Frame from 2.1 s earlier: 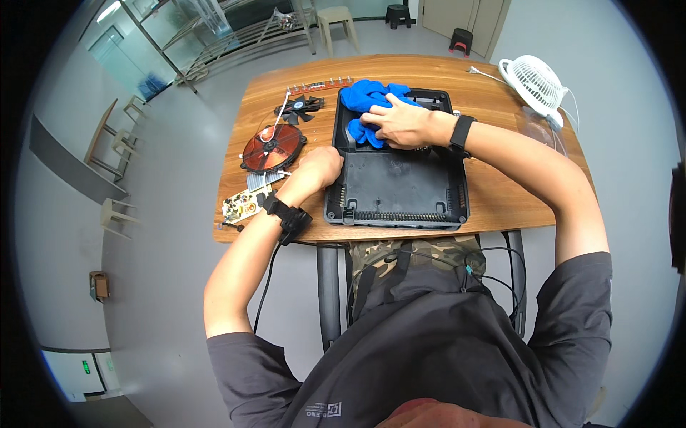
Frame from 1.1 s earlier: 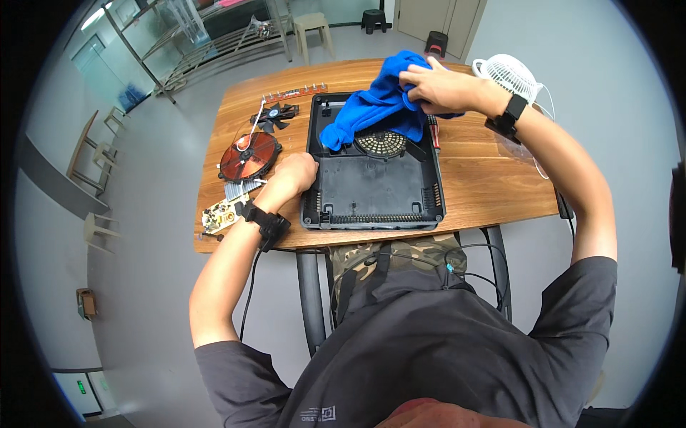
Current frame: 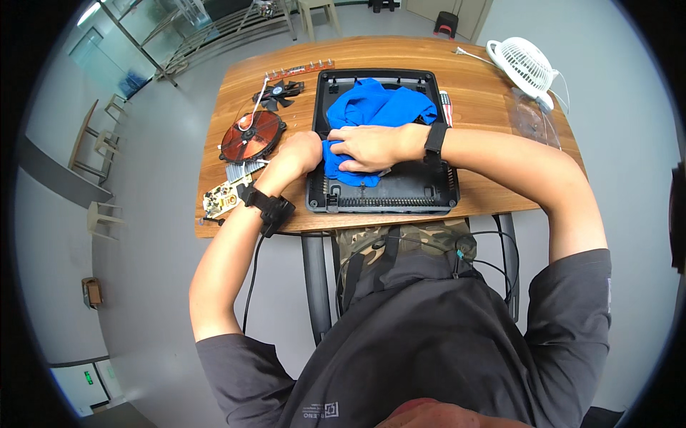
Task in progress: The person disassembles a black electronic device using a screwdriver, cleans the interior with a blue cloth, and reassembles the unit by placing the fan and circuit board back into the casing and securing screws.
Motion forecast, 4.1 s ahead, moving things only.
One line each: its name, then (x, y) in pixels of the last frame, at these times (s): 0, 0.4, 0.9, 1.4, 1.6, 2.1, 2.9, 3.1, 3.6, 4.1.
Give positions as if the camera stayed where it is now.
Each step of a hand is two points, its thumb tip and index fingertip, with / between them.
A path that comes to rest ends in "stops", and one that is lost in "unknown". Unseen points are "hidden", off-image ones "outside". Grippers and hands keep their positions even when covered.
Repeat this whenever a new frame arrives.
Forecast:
blue cloth: (375, 116) (375, 116) (375, 113) (393, 121) (386, 124) (398, 126) (371, 129) stops
left hand: (315, 152)/(310, 157) (322, 142)/(306, 157) (320, 146)/(310, 154) (323, 142)/(307, 157) (322, 142)/(306, 155) (322, 141)/(307, 155) (324, 142)/(307, 154) (324, 143)/(308, 155) (321, 153)/(313, 154) (319, 156)/(313, 157)
right hand: (343, 172)/(336, 156) (373, 167)/(362, 155) (401, 149)/(390, 145) (428, 166)/(419, 163) (393, 182)/(379, 174) (438, 180)/(424, 188) (360, 200)/(343, 188) (369, 197)/(346, 188) (338, 205)/(325, 181) (332, 202)/(327, 187)

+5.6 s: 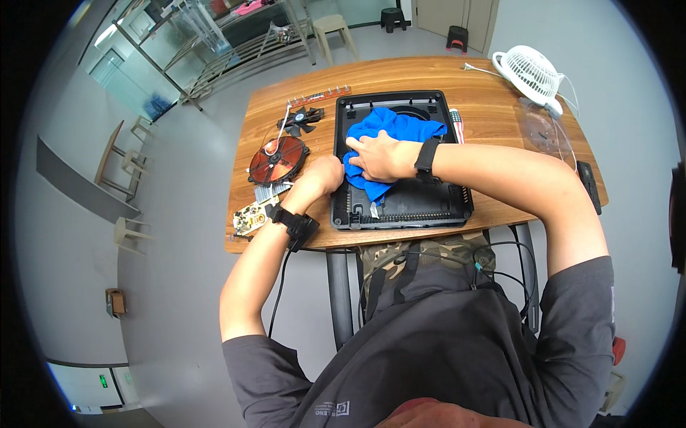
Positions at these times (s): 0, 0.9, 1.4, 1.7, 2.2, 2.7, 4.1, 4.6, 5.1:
blue cloth: (388, 134) (399, 130) (435, 90) (509, 53) (503, 138) (524, 142) stops
black plastic casing shell: (399, 160) (399, 160) (399, 160) (399, 160) (399, 160) (399, 160) (401, 161) (401, 150) (444, 117)
left hand: (342, 169)/(330, 179) (343, 169)/(334, 179) (347, 166)/(332, 180) (333, 179)/(332, 182) (331, 183)/(333, 179) (345, 167)/(334, 178) (345, 165)/(329, 180) (345, 163)/(326, 179) (398, 156)/(385, 175)
right hand: (366, 174)/(360, 163) (376, 166)/(378, 158) (478, 63)/(462, 46) (530, 30)/(522, 18) (509, 139)/(500, 121) (471, 124)/(475, 116) (478, 103)/(486, 96) (444, 126)/(458, 131) (464, 52)/(479, 67)

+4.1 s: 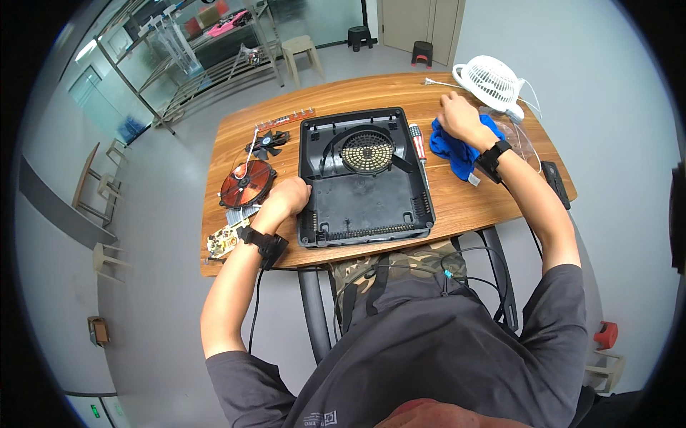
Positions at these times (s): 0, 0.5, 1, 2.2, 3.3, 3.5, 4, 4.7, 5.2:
black plastic casing shell: (363, 178) (363, 168) (403, 132) (357, 145) (300, 165) (311, 159) (361, 162) (360, 173) (360, 176)
left hand: (311, 186)/(296, 201) (310, 184)/(293, 200) (361, 174)/(349, 193) (327, 89)/(343, 113) (244, 164)/(251, 154) (253, 166)/(261, 154) (302, 164)/(313, 167) (317, 174)/(303, 184) (327, 181)/(306, 178)
right hand: (437, 116)/(445, 108) (404, 141)/(418, 144) (418, 69)/(433, 81) (304, 79)/(344, 87) (334, 147)/(350, 169) (345, 135)/(366, 159) (390, 146)/(405, 162) (429, 121)/(443, 119) (444, 142)/(453, 124)

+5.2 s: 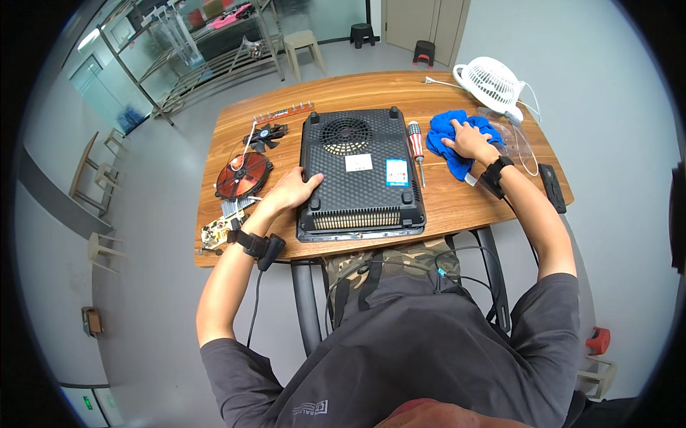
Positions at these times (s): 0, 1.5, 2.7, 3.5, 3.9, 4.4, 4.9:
blue cloth: (454, 141) (326, 119) (302, 115) (305, 128) (338, 98) (332, 109) (343, 110)
left hand: (324, 175)/(304, 171) (354, 225)/(340, 160) unknown
right hand: (443, 141)/(453, 124) (322, 123)/(322, 105) (303, 102)/(297, 89) (312, 137)/(296, 123) (345, 96)/(333, 78) (357, 127)/(345, 109) (355, 113)/(350, 98)

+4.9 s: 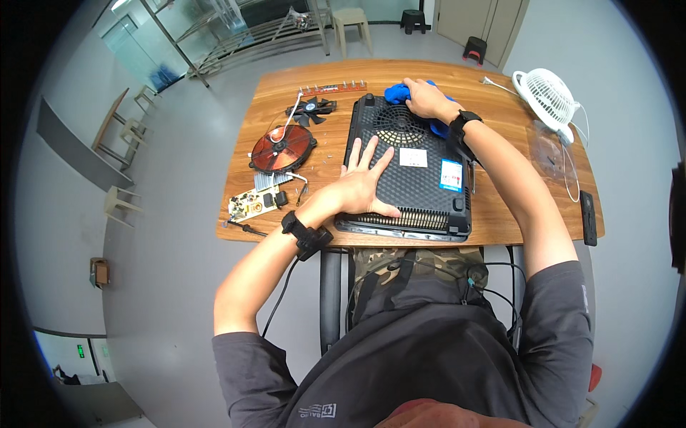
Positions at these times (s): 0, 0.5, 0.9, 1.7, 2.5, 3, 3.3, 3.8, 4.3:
blue cloth: (416, 101) (420, 104) (435, 102) (445, 117) (413, 144) (433, 153) (444, 139) (464, 176) (428, 201)
right hand: (408, 102)/(404, 85) (415, 110)/(408, 89) (426, 92)/(424, 81) (440, 112)/(449, 92) (418, 182)/(403, 152) (447, 179)/(431, 146) (454, 156)/(447, 122) (474, 205)/(467, 169) (449, 240)/(427, 228)

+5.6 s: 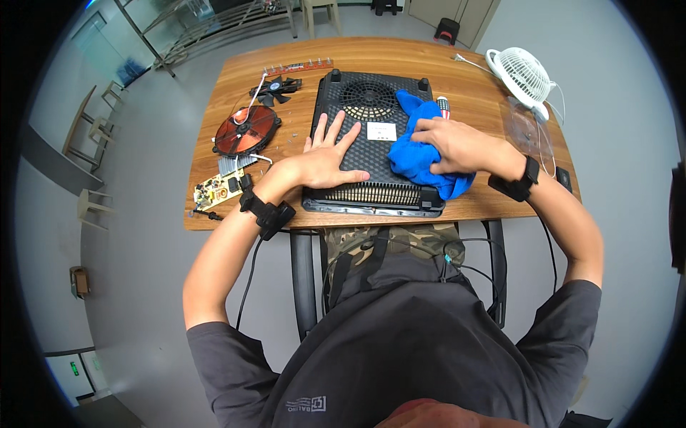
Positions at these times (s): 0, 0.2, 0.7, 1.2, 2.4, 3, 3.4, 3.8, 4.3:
blue cloth: (423, 152) (420, 147) (386, 117) (333, 124) (348, 102) (380, 58) (487, 102) (477, 136) (476, 137)
left hand: (366, 181)/(357, 125) (367, 181)/(362, 129) (377, 195)/(391, 162) stops
right hand: (436, 168)/(413, 141) (426, 160)/(404, 134) (379, 121)/(364, 94) (318, 142)/(295, 127) (343, 104)/(324, 89) (383, 46)/(362, 23) (496, 90)/(482, 63) (477, 151)/(471, 125) (444, 102)/(446, 93)

